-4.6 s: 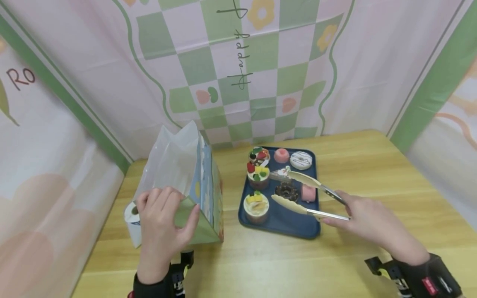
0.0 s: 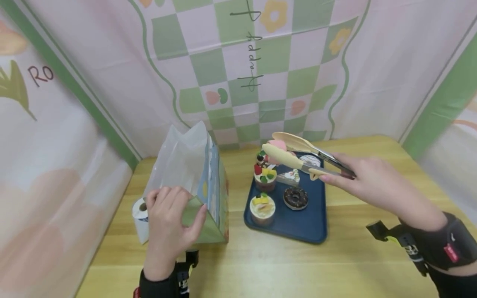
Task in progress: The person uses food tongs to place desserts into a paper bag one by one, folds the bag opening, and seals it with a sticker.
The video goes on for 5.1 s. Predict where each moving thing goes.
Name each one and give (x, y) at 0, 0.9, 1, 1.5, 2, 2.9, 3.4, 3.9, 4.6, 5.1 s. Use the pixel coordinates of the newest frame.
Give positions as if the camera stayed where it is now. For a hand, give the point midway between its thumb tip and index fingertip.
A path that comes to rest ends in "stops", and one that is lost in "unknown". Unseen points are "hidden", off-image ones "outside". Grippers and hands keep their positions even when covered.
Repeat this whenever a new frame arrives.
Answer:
metal tongs with cream tips: (311, 160) (276, 140) (271, 139) (246, 137) (224, 147) (239, 150) (270, 155) (288, 165) (302, 180) (309, 190)
pink roll cake: (277, 151) (237, 137) (233, 135) (208, 136) (189, 148) hidden hidden hidden hidden hidden
right hand: (334, 168) (302, 145) (298, 144) (273, 142) (254, 151) (268, 156) (295, 166) (312, 178) (324, 190) (330, 195)

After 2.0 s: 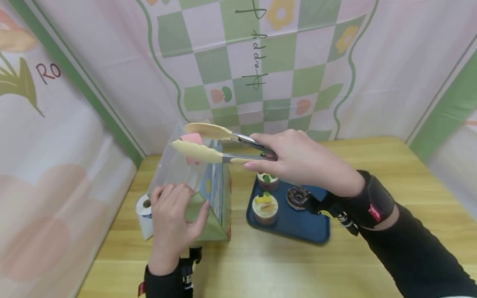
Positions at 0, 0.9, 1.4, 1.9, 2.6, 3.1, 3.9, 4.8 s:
metal tongs with cream tips: (227, 147) (242, 150) (273, 155) (291, 166) (306, 181) (312, 191) (318, 199) (320, 208)
right hand: (257, 151) (271, 156) (298, 167) (315, 179) (328, 191) (334, 196) (340, 208) (342, 217)

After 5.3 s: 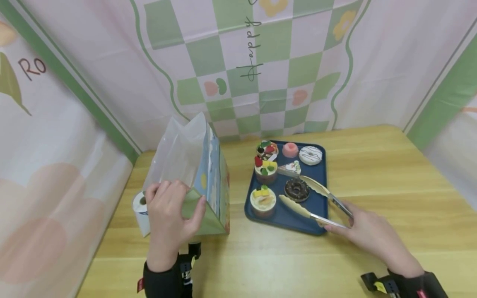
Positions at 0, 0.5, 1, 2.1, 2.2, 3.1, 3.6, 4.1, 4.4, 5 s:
metal tongs with cream tips: (319, 205) (318, 207) (317, 207) (319, 204) (318, 204) (319, 193) (318, 189) (319, 182) (316, 173) (309, 164)
chocolate sprinkle donut: (297, 190) (297, 190) (297, 190) (298, 188) (298, 188) (296, 178) (292, 172) (290, 164) (287, 157) (275, 147)
right hand: (342, 212) (341, 214) (342, 216) (340, 214) (340, 213) (341, 203) (341, 196) (343, 190) (341, 180) (333, 170)

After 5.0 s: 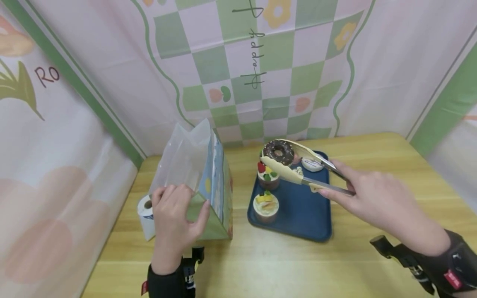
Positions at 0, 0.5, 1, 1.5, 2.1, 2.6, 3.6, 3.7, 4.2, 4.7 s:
metal tongs with cream tips: (311, 170) (294, 159) (273, 151) (249, 150) (234, 153) (222, 158) (237, 159) (242, 159) (274, 160) (290, 159)
chocolate sprinkle donut: (278, 153) (260, 144) (239, 138) (215, 138) (197, 143) (185, 150) hidden hidden hidden hidden
right hand: (335, 176) (320, 166) (301, 157) (279, 153) (263, 156) (251, 161) (266, 164) (270, 164) (298, 166) (314, 168)

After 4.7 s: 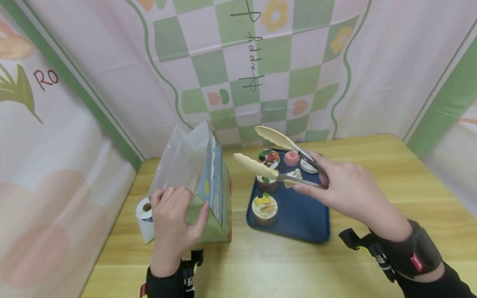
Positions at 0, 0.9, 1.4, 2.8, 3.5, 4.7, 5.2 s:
metal tongs with cream tips: (285, 162) (300, 171) (307, 172) (317, 182) (318, 185) stops
right hand: (309, 171) (325, 178) (331, 178) (337, 185) (337, 187) (337, 191) (336, 191)

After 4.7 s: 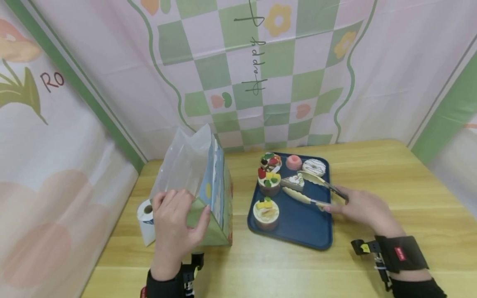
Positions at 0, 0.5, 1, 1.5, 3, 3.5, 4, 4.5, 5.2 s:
metal tongs with cream tips: (318, 193) (317, 192) (318, 191) (320, 187) (318, 175) (314, 167) (303, 160) (290, 157) (269, 155)
triangular cake slice: (294, 182) (294, 182) (295, 180) (298, 175) (295, 161) (286, 150) (273, 143) (260, 141) (237, 137)
right hand: (339, 196) (338, 196) (338, 195) (340, 192) (341, 182) (338, 173) (327, 167) (315, 164) (295, 162)

